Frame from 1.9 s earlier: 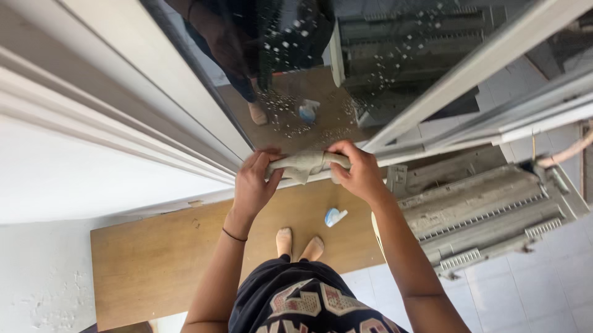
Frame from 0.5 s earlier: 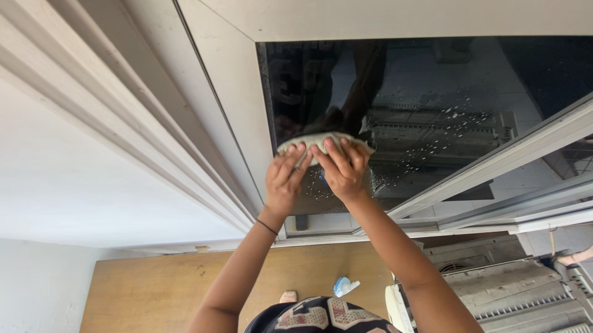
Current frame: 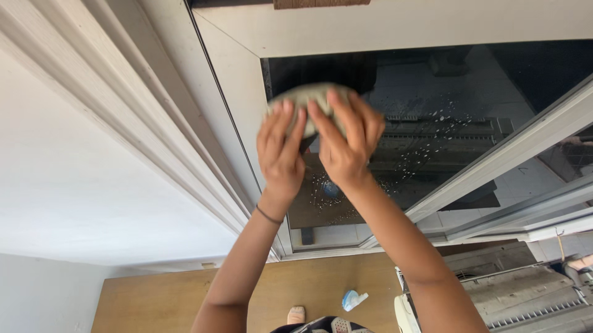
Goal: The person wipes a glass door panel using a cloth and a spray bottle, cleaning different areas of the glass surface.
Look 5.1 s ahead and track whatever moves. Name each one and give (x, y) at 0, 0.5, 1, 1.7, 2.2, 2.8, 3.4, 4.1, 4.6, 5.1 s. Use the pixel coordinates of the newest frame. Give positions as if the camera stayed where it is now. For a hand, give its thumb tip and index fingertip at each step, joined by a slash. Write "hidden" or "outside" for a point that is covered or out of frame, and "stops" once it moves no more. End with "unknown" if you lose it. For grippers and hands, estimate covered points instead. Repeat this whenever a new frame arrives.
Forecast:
beige cleaning cloth: (313, 104) (313, 142) (315, 153) (255, 128) (286, 162) (354, 126) (370, 126) (359, 155) (402, 110) (420, 129)
left hand: (291, 136)/(300, 113) (292, 163)/(305, 146) (302, 170)/(316, 157) (244, 146)/(251, 132) (271, 179)/(282, 165) (330, 146)/(346, 133) (345, 148)/(365, 133) (339, 170)/(352, 160) (374, 133)/(396, 120) (393, 147)/(413, 136)
right hand: (320, 123)/(316, 108) (313, 156)/(310, 144) (323, 161)/(319, 151) (260, 144)/(254, 132) (292, 170)/(284, 161) (352, 140)/(346, 130) (377, 142)/(371, 131) (361, 165)/(355, 156) (414, 126)/(404, 115) (420, 140)/(415, 130)

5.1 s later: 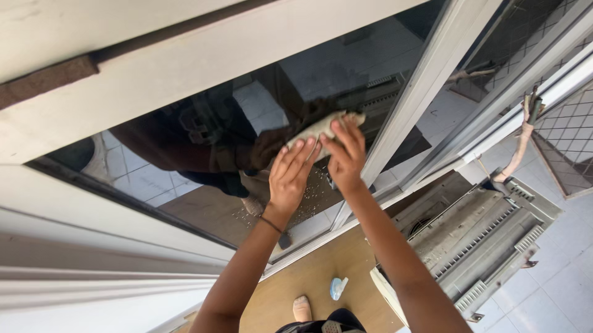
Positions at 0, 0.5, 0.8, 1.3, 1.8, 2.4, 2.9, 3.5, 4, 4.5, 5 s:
beige cleaning cloth: (322, 130) (308, 167) (297, 93) (313, 184) (329, 80) (327, 159) (335, 172) (354, 98) (336, 176) (344, 142) (334, 101)
left hand: (306, 157)/(317, 142) (296, 191)/(307, 175) (281, 131)/(292, 106) (304, 206)/(311, 190) (312, 121)/(327, 96) (316, 183)/(327, 167) (321, 198)/(333, 181) (346, 129)/(355, 110) (330, 201)/(338, 183) (319, 163)/(339, 140) (322, 143)/(325, 107)
right hand: (328, 140)/(319, 133) (324, 172)/(313, 168) (318, 109)/(296, 98) (326, 187)/(314, 185) (351, 92)/(334, 82) (338, 162)/(330, 160) (352, 178)/(340, 172) (368, 109)/(366, 89) (349, 186)/(343, 173) (369, 136)/(363, 120) (330, 110)/(334, 97)

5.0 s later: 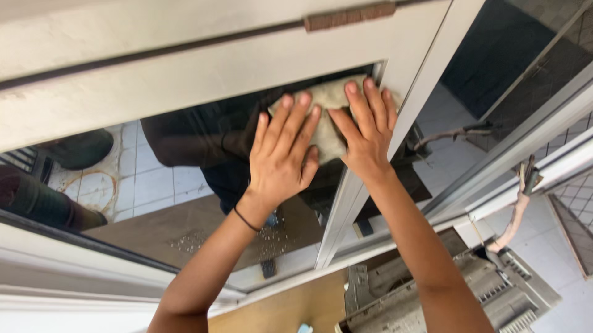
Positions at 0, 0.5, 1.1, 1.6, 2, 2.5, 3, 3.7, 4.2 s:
beige cleaning cloth: (329, 109) (304, 192) (283, 147) (286, 210) (287, 242) (294, 247) (305, 231) (288, 231) (299, 236)
left hand: (308, 147)/(315, 112) (286, 209)/(299, 187) (261, 169)/(274, 151) (272, 229)/(278, 212) (275, 242)/(278, 232) (269, 228)/(279, 219) (303, 259)/(301, 244) (285, 238)/(291, 232) (276, 237)/(256, 226)
right hand: (325, 119)/(331, 107) (316, 196)/(309, 187) (291, 158)/(288, 147) (294, 215)/(287, 208) (301, 238)/(290, 229) (310, 224)/(311, 229) (314, 206)/(315, 214) (311, 237)/(309, 224) (318, 232)/(319, 215)

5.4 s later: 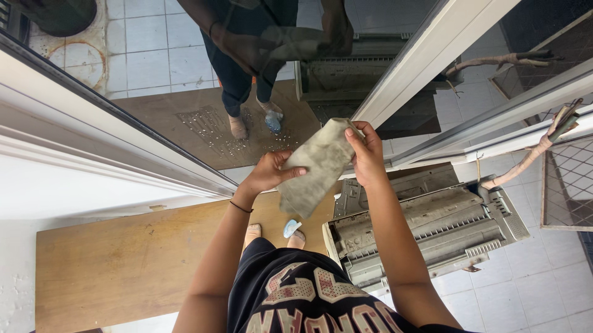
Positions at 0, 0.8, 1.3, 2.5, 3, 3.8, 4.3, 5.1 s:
beige cleaning cloth: (320, 166) (287, 163) (250, 143) (205, 101) (232, 153) (273, 131) (279, 135) (300, 128)
left hand: (306, 172)/(305, 165) (288, 166)/(274, 122) (235, 150)/(211, 127) (175, 132)/(178, 108) (217, 175)/(219, 158) (256, 166)/(260, 144) (263, 162)/(267, 140) (286, 158)/(290, 133)
right hand: (350, 131)/(349, 128) (292, 164)/(294, 143) (258, 167)/(235, 144) (192, 116)/(178, 109) (225, 164)/(220, 157) (277, 154)/(264, 139) (276, 145)/(271, 141) (300, 142)/(293, 133)

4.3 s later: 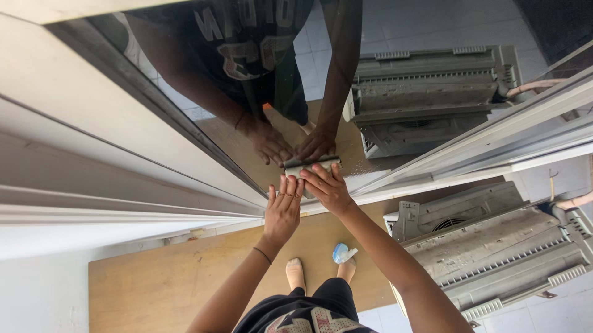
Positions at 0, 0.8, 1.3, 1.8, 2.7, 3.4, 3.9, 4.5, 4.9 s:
beige cleaning cloth: (311, 171) (333, 164) (322, 170) (327, 180) (318, 171) (352, 131) (346, 164) (379, 137) (387, 125)
left hand: (295, 201)/(299, 179) (320, 195)/(324, 171) (308, 203)/(313, 178) (309, 214)/(313, 184) (310, 208)/(311, 178) (337, 166)/(340, 141) (334, 197)/(339, 169) (365, 173)/(379, 145) (370, 153)/(386, 132)
right hand: (308, 182)/(303, 177) (333, 177)/(326, 169) (322, 182)/(314, 174) (334, 194)/(319, 184) (320, 182)/(311, 174) (347, 149)/(340, 142) (348, 175)/(338, 167) (383, 154)/(376, 143) (384, 139)/(381, 133)

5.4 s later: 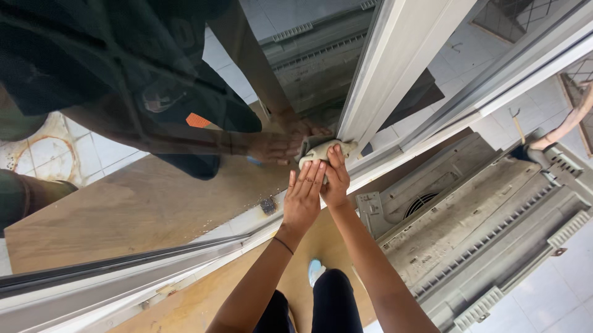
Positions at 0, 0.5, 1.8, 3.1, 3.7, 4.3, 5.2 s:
beige cleaning cloth: (324, 154) (315, 168) (319, 165) (313, 215) (282, 220) (283, 237) (272, 231)
left hand: (314, 185)/(323, 163) (307, 194)/(314, 178) (296, 184)/(310, 171) (306, 227)/(317, 221) (277, 236)/(283, 226) (274, 259)/(281, 255) (267, 255)/(266, 238)
right hand: (317, 169)/(321, 161) (311, 177)/(314, 173) (313, 174)/(313, 161) (310, 214)/(314, 200) (289, 227)/(283, 219) (292, 244)/(288, 240) (280, 239)/(268, 238)

